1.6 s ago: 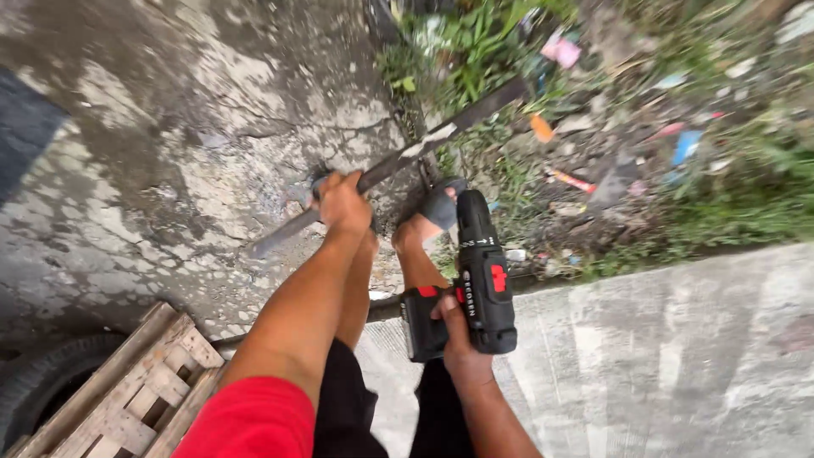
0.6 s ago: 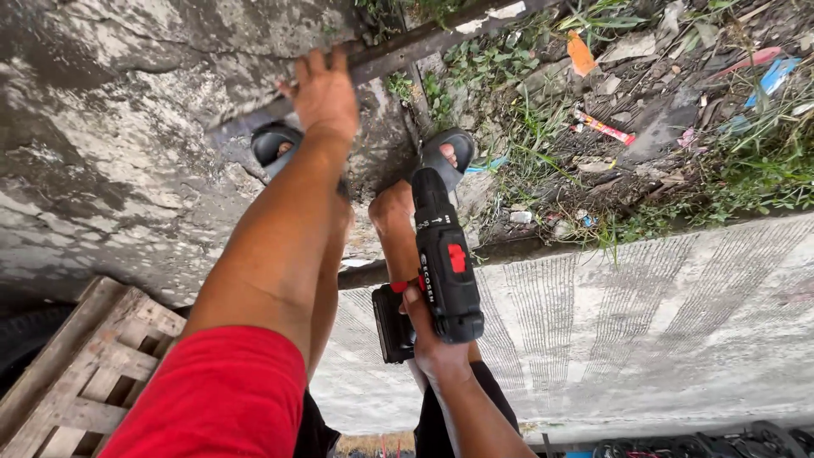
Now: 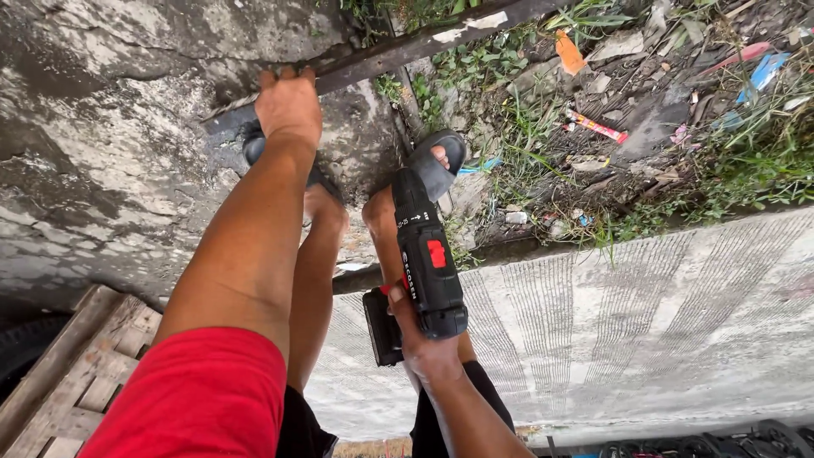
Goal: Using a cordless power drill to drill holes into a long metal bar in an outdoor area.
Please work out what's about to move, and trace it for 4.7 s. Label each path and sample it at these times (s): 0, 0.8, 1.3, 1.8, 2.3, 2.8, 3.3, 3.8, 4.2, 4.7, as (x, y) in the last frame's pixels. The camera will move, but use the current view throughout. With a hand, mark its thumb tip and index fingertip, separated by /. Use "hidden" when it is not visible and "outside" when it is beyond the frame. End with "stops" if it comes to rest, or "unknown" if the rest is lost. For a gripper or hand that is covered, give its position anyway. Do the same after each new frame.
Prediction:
black and red cordless drill: (425, 265) (433, 225) (379, 215) (376, 209) (369, 186) (365, 184) (364, 182) (363, 181) (364, 188) (362, 182)
long dark brown metal bar: (404, 50) (422, 76) stops
left hand: (303, 87)/(308, 69) (345, 111)/(334, 89) (350, 202)/(379, 193) (344, 198)/(378, 185) (349, 223)/(343, 153) (348, 217)/(343, 151) (350, 211)/(339, 153) (356, 209)/(340, 152) (360, 215)/(342, 159) (352, 208)/(340, 155)
right hand: (394, 292)/(397, 284) (393, 274)/(406, 271) (366, 249)/(386, 237) (368, 241)/(386, 228) (364, 230)/(381, 213) (354, 225)/(378, 210) stops

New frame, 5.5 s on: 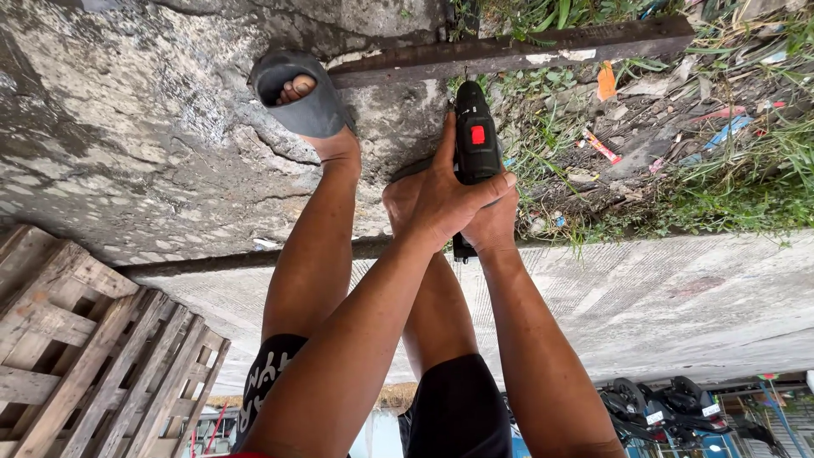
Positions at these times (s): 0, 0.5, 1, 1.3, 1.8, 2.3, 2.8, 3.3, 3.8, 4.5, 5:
black and red cordless drill: (477, 144) (475, 141) (474, 137) (474, 134) (479, 132) (479, 139) (476, 133) (478, 130) stops
left hand: (512, 182)/(447, 113) (512, 176)/(446, 108) (508, 171)/(449, 100) (506, 173)/(448, 101) (508, 168)/(450, 101) (483, 62)/(489, 96) (439, 113)/(460, 132) (434, 167)/(449, 178) (443, 196)/(436, 191) (450, 203)/(462, 209) (450, 202)/(463, 210)
right hand: (445, 182)/(467, 159) (444, 182)/(464, 165) (445, 178)/(464, 166) (444, 177)/(467, 156) (452, 179)/(474, 166) (449, 172)/(462, 162) (448, 164)/(465, 147) (453, 159)/(471, 153) (449, 175)/(467, 159) (443, 166)/(465, 154) (455, 161)/(467, 156)

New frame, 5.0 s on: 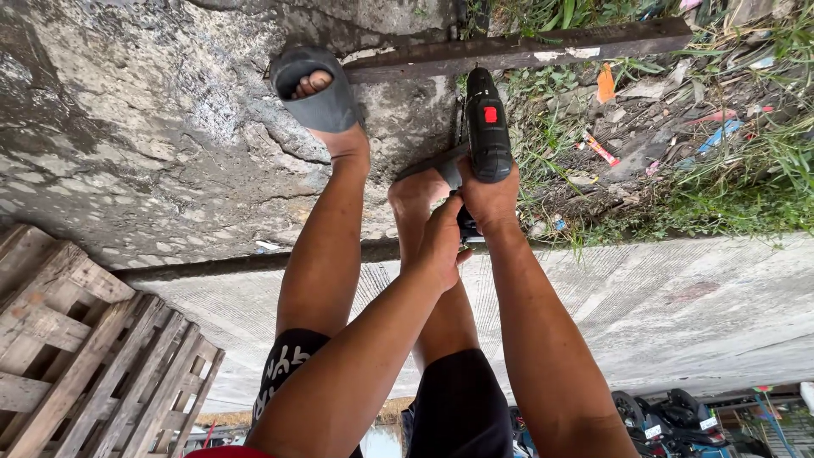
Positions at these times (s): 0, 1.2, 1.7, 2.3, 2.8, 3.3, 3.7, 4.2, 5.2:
left hand: (457, 198)/(468, 207) (455, 197)/(467, 202) (454, 196)/(472, 202) (457, 196)/(474, 197) (458, 198)/(473, 199) (463, 199)/(475, 201) (469, 196)/(476, 200) (465, 199)/(478, 206) (485, 80)/(488, 101)
right hand: (461, 159)/(472, 155) (461, 152)/(480, 149) (463, 147)/(489, 149) (469, 144)/(495, 145) (471, 147)/(485, 155) (471, 157)/(511, 148) (461, 157)/(480, 151) (468, 161)/(476, 161) (455, 161)/(476, 142)

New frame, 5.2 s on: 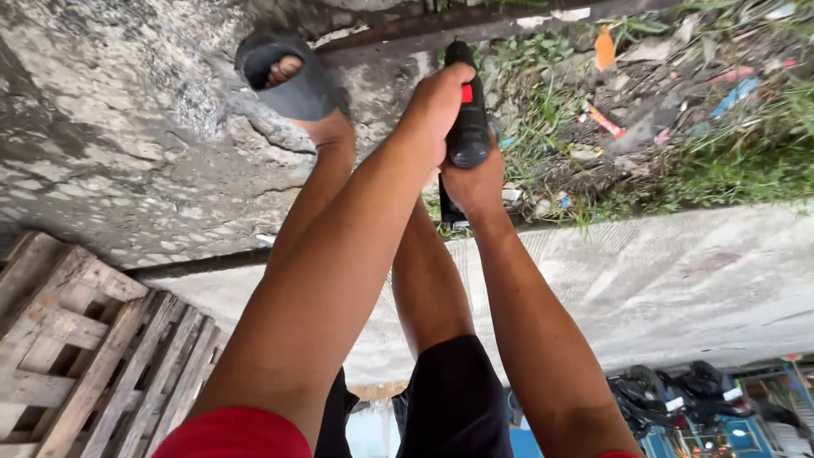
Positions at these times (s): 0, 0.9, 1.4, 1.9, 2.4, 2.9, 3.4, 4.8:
left hand: (467, 66)/(473, 87) (461, 87)/(470, 98) (467, 101)/(456, 84) (465, 100)/(474, 105) (468, 95)/(473, 115) (465, 97)/(472, 52) (463, 101)/(466, 68) (460, 66)/(472, 94)

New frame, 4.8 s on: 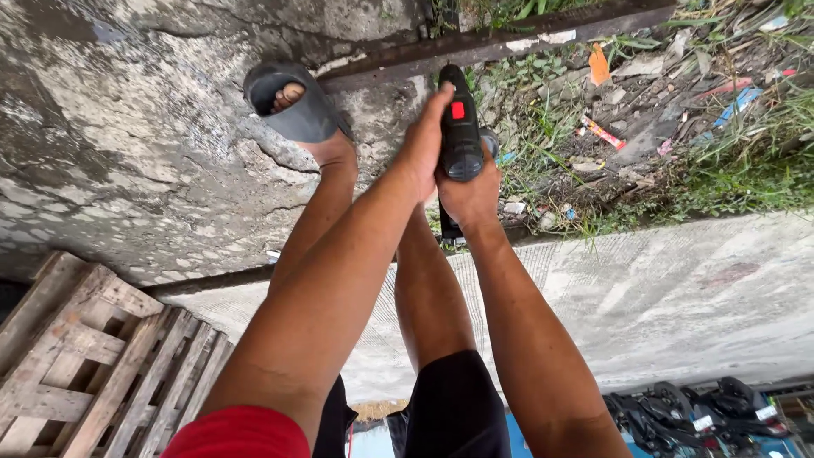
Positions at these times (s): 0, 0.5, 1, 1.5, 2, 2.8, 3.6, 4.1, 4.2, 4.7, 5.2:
black and red cordless drill: (459, 123) (461, 125) (458, 127) (461, 125) (465, 121) (465, 122) (471, 102) (466, 109) (460, 111) (464, 117) (480, 177)
left hand: (450, 85)/(464, 111) (456, 75)/(471, 98) (457, 73)/(467, 100) (423, 139)/(432, 149) (457, 180)/(463, 187) (457, 181)/(464, 186) (457, 180)/(459, 187) (438, 166)/(456, 173) (424, 153)/(444, 158) (476, 96)/(478, 117) (478, 148)/(483, 164)
right hand: (438, 164)/(460, 146) (435, 162)/(459, 141) (435, 163)/(456, 145) (435, 165)/(454, 148) (429, 165)/(444, 161) (430, 159)/(438, 157) (436, 144)/(444, 135) (432, 149)/(439, 136) (431, 149)/(438, 138) (446, 157)/(464, 145) (450, 212)/(457, 195)

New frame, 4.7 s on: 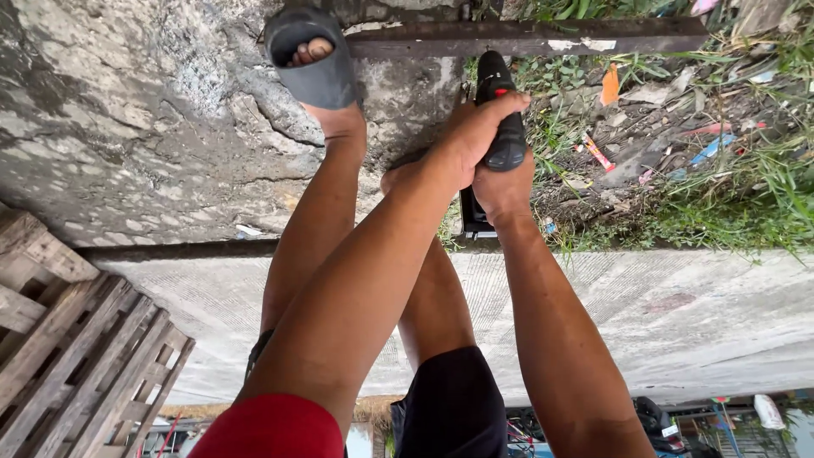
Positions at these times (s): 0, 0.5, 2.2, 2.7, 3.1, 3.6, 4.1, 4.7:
black and red cordless drill: (501, 117) (510, 178) hidden hidden hidden hidden hidden hidden
left hand: (526, 98)/(517, 120) (522, 149)/(515, 166) unknown
right hand: (472, 154)/(490, 145) (470, 209)/(479, 193) unknown

